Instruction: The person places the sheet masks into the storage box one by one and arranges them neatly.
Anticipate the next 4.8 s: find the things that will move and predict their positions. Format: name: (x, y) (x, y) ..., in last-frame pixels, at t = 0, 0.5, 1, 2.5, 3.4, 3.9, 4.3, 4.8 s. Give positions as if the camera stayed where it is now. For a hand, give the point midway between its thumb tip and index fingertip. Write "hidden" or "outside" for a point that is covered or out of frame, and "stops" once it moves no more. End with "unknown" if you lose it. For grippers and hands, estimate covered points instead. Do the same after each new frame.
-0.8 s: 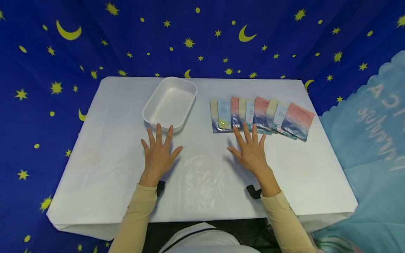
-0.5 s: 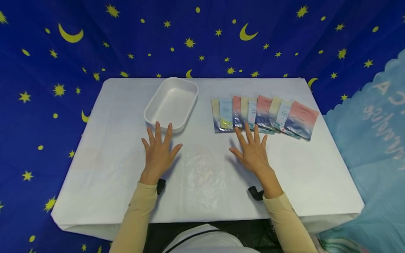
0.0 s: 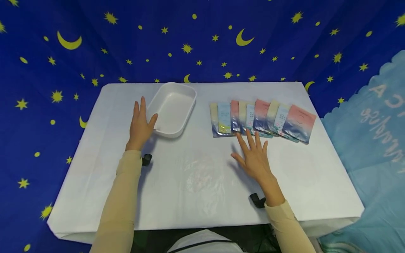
white plastic storage box: (171, 110) (171, 112) (174, 116) (175, 125) stops
pink and navy sheet mask packet: (299, 124) (299, 124) (299, 124) hidden (268, 122) (207, 113) (184, 116) (175, 124)
left hand: (149, 106) (146, 108) (147, 120) (150, 134) stops
right hand: (234, 144) (249, 146) (299, 129) unknown

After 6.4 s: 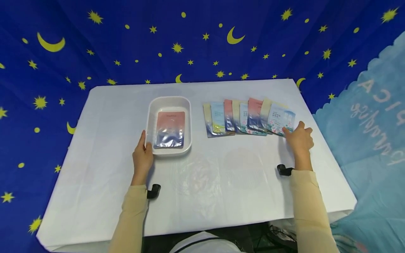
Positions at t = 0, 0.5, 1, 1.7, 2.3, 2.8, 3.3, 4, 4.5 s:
blue floral sheet mask packet: (281, 120) (280, 120) (280, 121) (279, 121) (251, 105) (191, 110) (172, 121) (168, 130) (168, 129)
right hand: (292, 125) (289, 131) (291, 135) (290, 134) (264, 118) (207, 119) (183, 126) (177, 130) (200, 125)

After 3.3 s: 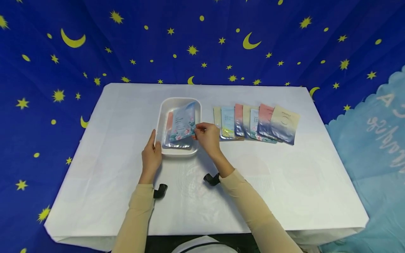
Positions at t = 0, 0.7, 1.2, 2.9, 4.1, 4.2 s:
blue floral sheet mask packet: (183, 122) (178, 130) stops
cream and navy sheet mask packet: (285, 125) (285, 125) (285, 125) (285, 124) (241, 104) (234, 104)
right hand: (193, 128) (187, 131) (210, 128) (293, 141) (255, 121) (248, 121)

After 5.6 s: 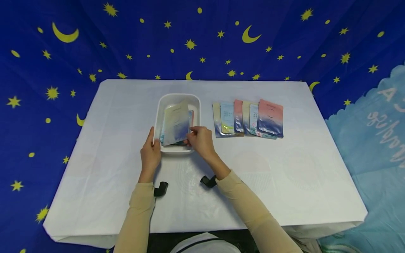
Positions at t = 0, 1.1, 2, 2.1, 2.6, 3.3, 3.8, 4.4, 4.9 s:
pink and navy sheet mask packet: (270, 118) (270, 118) (270, 118) (272, 117) (271, 118) (273, 116) (254, 104) (198, 106) (181, 119)
right hand: (186, 131) (266, 115) (281, 130) (280, 131) (281, 133) (284, 131) (264, 120) (212, 121) (192, 129)

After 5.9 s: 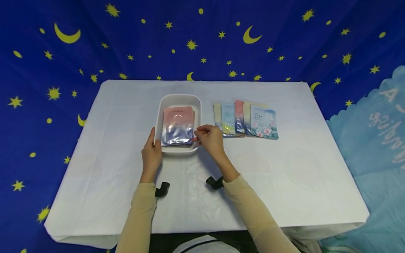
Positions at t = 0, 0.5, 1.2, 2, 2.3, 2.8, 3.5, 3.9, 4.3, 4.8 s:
blue floral sheet mask packet: (264, 122) (264, 122) (264, 122) (264, 123) (264, 123) (263, 122) (248, 109) (220, 105) (191, 114) (180, 123)
right hand: (194, 131) (240, 118) (277, 125) (277, 134) (276, 135) (277, 133) (262, 122) (236, 118) (207, 123) (193, 129)

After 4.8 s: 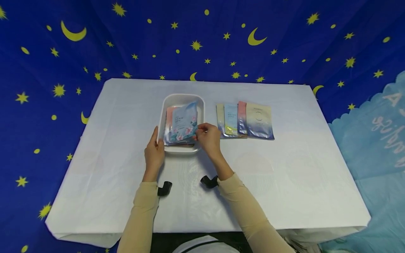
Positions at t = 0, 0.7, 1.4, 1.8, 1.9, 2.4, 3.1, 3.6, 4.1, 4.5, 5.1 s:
cream and navy sheet mask packet: (259, 122) (259, 122) (259, 122) (259, 122) (259, 122) (263, 119) (261, 120) (265, 107) (237, 100) (206, 102) (186, 119)
right hand: (196, 129) (195, 130) (261, 116) (276, 125) (276, 126) (273, 131) (272, 136) (275, 127) (251, 119) (223, 119) (198, 129)

